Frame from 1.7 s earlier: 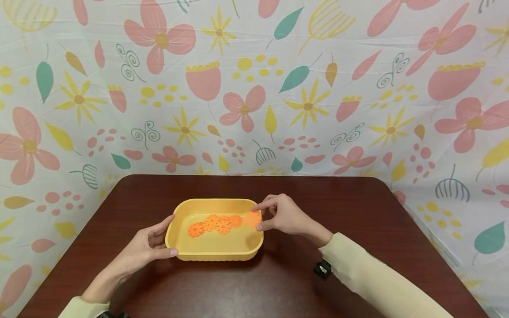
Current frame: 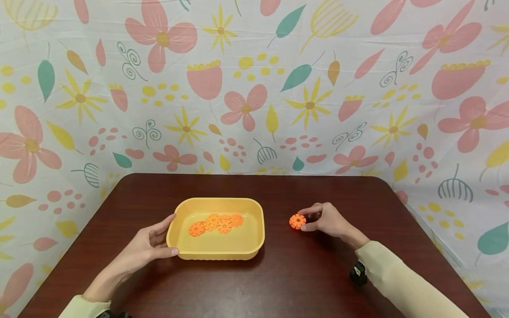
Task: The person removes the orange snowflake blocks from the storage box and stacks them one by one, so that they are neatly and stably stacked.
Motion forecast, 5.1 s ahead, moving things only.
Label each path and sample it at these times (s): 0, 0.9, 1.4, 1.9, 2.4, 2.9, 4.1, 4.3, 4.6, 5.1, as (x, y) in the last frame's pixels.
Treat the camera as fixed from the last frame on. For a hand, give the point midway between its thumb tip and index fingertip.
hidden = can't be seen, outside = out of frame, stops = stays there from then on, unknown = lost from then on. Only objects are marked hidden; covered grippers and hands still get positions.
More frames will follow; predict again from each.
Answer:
right hand: (308, 221) (306, 222) (306, 222) (306, 222) (301, 220) (284, 221) (241, 224) (236, 226) (231, 227) (228, 229)

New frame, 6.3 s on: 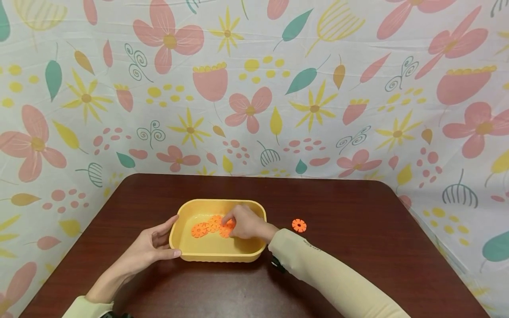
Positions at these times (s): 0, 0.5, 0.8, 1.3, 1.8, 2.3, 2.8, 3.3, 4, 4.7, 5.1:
orange snowflake block: (226, 231) (220, 237) (220, 236) (220, 238) (220, 238) (219, 241) (219, 239) (219, 238) (220, 236) (229, 229) (239, 226)
right hand: (234, 231) (227, 239) (230, 238) (229, 238) (230, 239) (231, 242) (228, 241) (229, 240) (229, 236) (237, 229) (246, 227)

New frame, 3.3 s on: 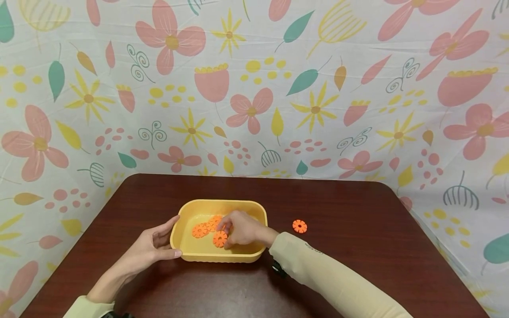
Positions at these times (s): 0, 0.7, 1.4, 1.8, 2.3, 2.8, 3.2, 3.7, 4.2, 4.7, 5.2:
orange snowflake block: (220, 238) (221, 236) (230, 230) (240, 226) (251, 222) (267, 220) (281, 222) (295, 223) (300, 225) stops
right hand: (230, 241) (230, 237) (238, 230) (247, 228) (259, 224) (276, 223) (291, 223) (305, 224) (311, 225) stops

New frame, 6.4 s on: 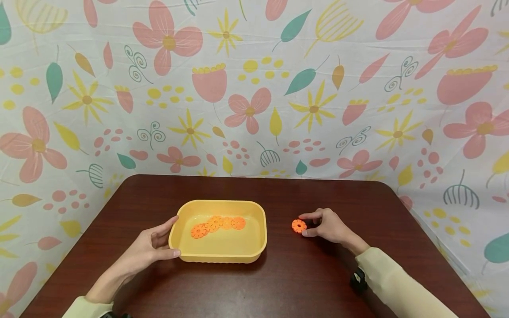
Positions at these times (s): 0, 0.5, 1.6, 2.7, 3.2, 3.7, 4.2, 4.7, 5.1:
right hand: (309, 225) (306, 225) (259, 226) (227, 227) (226, 226) (223, 229) (227, 231) stops

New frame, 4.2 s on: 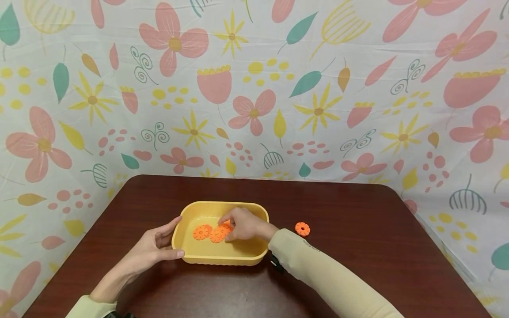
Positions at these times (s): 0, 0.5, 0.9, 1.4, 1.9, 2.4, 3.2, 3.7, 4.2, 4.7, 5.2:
orange snowflake block: (225, 229) (224, 230) (223, 231) (219, 232) (220, 232) (222, 231) (231, 229) (244, 225) (257, 222) (275, 220) (295, 223)
right hand: (230, 232) (230, 233) (230, 233) (229, 233) (229, 233) (232, 233) (240, 230) (253, 226) (266, 224) (284, 223) (304, 225)

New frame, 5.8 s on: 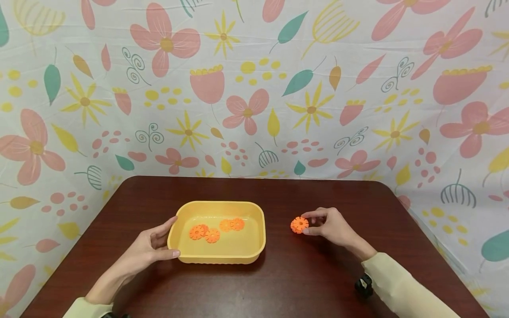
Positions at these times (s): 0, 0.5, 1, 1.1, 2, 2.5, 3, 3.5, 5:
right hand: (310, 224) (309, 225) (309, 226) (309, 226) (309, 226) (308, 226) (309, 225) (299, 226) (242, 232)

